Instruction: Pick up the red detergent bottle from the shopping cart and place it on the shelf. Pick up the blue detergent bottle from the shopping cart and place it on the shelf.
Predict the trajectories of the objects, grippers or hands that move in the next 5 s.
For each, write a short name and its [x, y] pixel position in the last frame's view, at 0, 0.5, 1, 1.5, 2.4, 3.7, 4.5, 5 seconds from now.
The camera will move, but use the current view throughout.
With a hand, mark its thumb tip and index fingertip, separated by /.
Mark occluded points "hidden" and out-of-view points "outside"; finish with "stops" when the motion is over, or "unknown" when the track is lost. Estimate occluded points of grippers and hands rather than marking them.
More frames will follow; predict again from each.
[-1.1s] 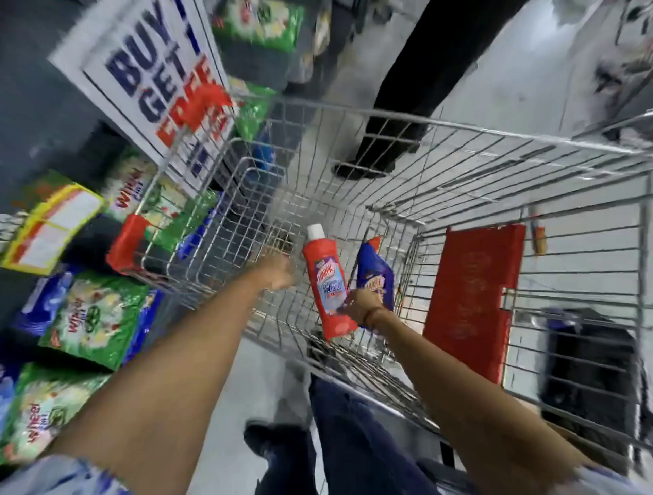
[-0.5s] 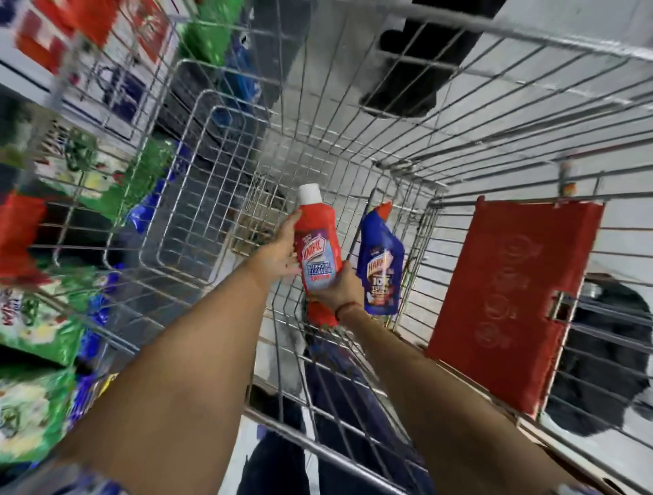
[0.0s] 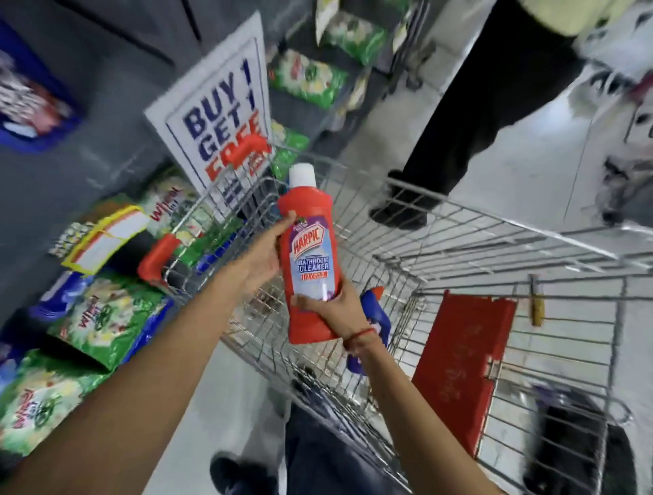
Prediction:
red Harpic bottle with white cap: [309, 260] [15, 306] hidden hidden hidden hidden hidden hidden
blue Harpic bottle with orange cap: [371, 327] [371, 327] [371, 327] [371, 327] [371, 327] [366, 333] [66, 222] outside
left hand: [297, 216]/[315, 231] outside unknown
right hand: [293, 305]/[309, 280] [37, 407]/[52, 323] unknown

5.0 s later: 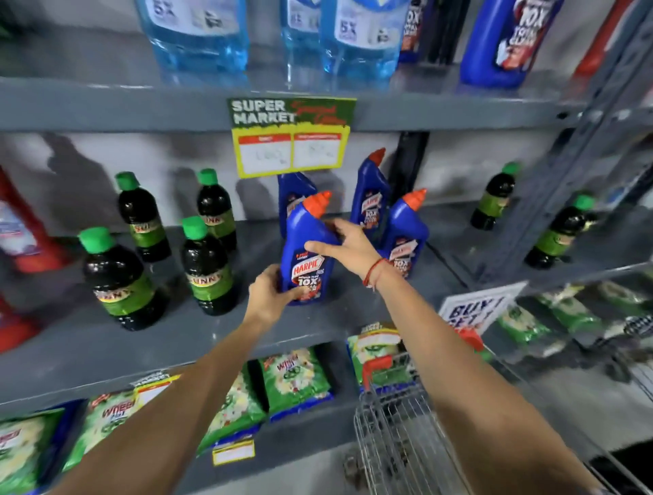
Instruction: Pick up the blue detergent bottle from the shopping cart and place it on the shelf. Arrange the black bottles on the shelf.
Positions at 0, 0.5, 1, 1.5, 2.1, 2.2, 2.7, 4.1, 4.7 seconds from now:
blue Harpic bottle with orange cap: [308, 254] [310, 252] [309, 253] [314, 247] [313, 248] [313, 248] [313, 248] [311, 246] [284, 250]
left hand: [308, 292]/[292, 274] [311, 288]/[295, 273] [319, 299]/[300, 277] [320, 296]/[309, 275] [296, 304]/[283, 278] [263, 314]/[255, 296] [157, 319]/[118, 297] [136, 325]/[117, 311] [14, 351]/outside
right hand: [306, 248]/[314, 228] [313, 253]/[324, 232] [370, 277]/[423, 261] [370, 273]/[414, 258] [364, 293]/[402, 277] [337, 302]/[361, 286] [197, 313]/[239, 278] [285, 279]/[337, 267] [204, 311]/[241, 292]

